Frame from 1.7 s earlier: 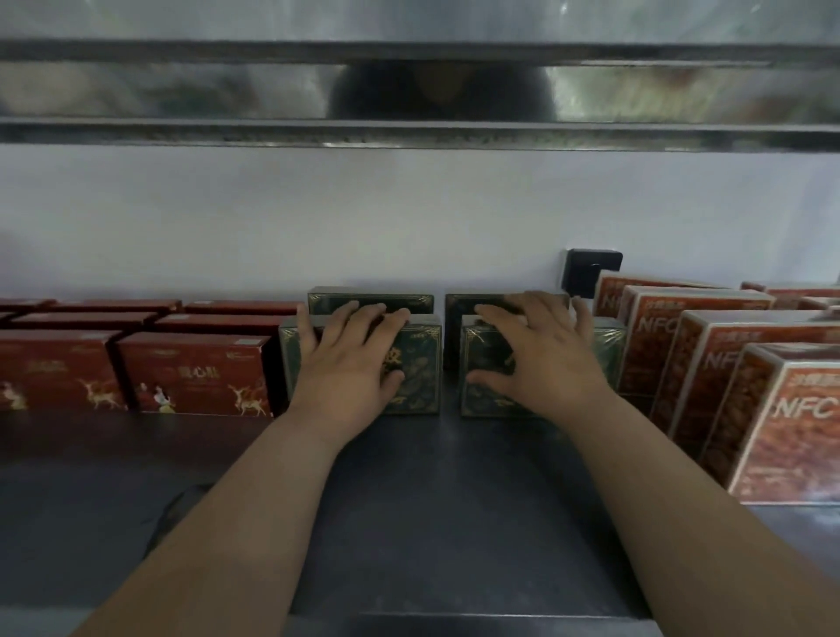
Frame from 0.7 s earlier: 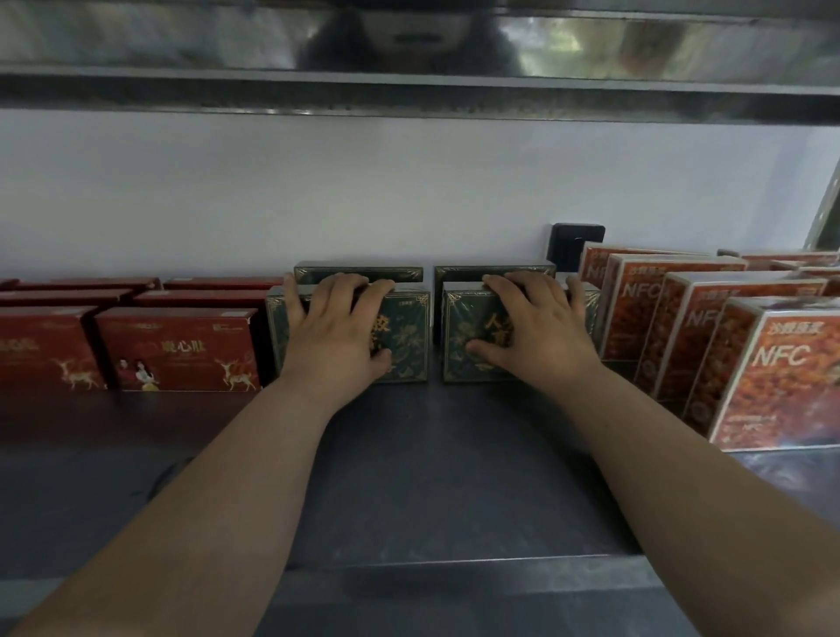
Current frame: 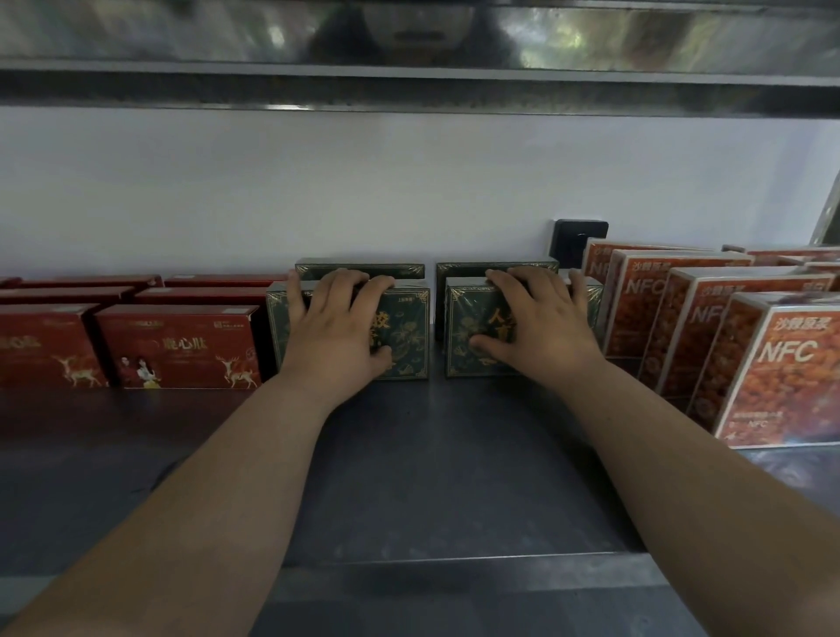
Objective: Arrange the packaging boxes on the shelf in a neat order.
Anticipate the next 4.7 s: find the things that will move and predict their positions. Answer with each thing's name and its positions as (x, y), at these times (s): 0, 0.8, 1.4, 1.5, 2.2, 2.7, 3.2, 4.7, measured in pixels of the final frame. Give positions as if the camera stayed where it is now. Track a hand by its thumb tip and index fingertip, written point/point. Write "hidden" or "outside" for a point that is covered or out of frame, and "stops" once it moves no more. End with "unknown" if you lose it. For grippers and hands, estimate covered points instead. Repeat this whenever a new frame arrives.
orange NFC juice box: (787, 253) (787, 253) (787, 253) (787, 253) (787, 253) (787, 253) (787, 253) (743, 259)
left hand: (386, 349)/(383, 279) (384, 347)/(382, 279) (414, 347)/(416, 337) (434, 380)/(430, 377) (698, 483)/(645, 457) (714, 245)/(702, 234) (630, 234)/(642, 213) (615, 249)/(616, 245)
right hand: (472, 337)/(496, 269) (473, 340)/(495, 273) (501, 347)/(497, 313) (498, 386)/(490, 359) (794, 522)/(741, 501) outside/(819, 258) (790, 234)/(765, 226) (750, 265)/(725, 249)

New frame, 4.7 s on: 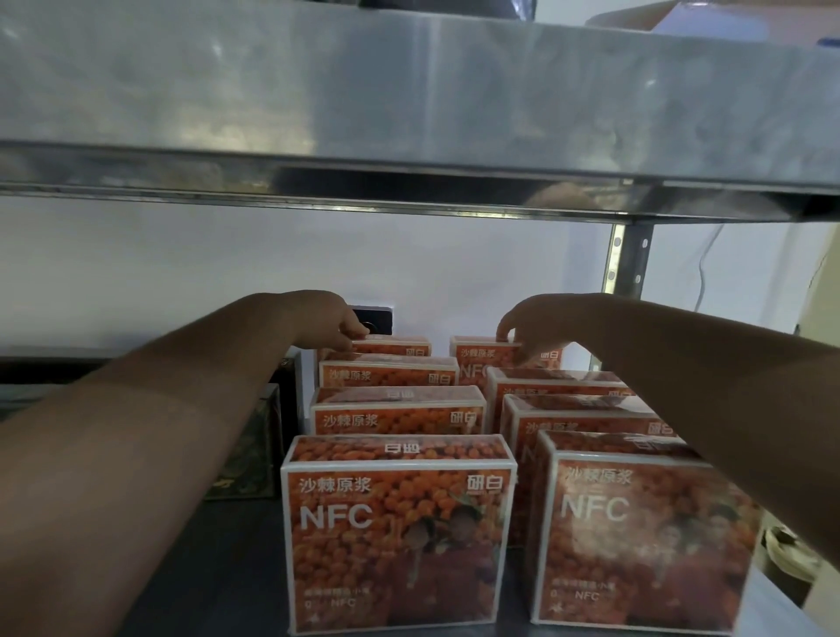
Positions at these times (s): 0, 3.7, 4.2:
orange NFC juice box: (388, 374) (373, 365) (397, 351)
orange NFC juice box: (554, 386) (534, 381) (518, 397)
orange NFC juice box: (377, 348) (399, 339) (399, 339)
orange NFC juice box: (505, 357) (491, 368) (491, 368)
left hand: (354, 346)/(370, 338) (378, 372)/(396, 347) (445, 386)/(444, 365)
right hand: (510, 365)/(499, 344) (512, 384)/(494, 365) (522, 389)/(518, 378)

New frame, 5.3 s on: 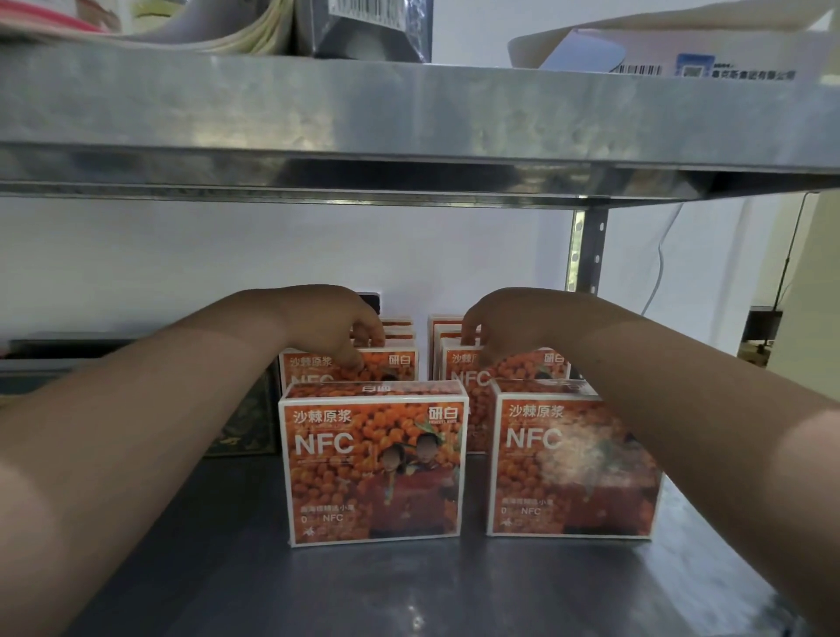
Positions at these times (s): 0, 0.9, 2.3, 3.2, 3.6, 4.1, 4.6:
orange NFC juice box: (374, 466) (374, 466) (354, 439) (347, 434) stops
orange NFC juice box: (577, 464) (577, 464) (577, 464) (532, 457) (539, 459) stops
orange NFC juice box: (509, 368) (507, 365) (509, 350) stops
left hand: (363, 365)/(384, 339) (380, 354)/(388, 325) (323, 464)/(267, 403) (309, 469)/(302, 444) stops
right hand: (474, 362)/(464, 340) (474, 357)/(462, 326) (544, 427)/(635, 382) (545, 454)/(573, 420) (550, 454)/(573, 424) stops

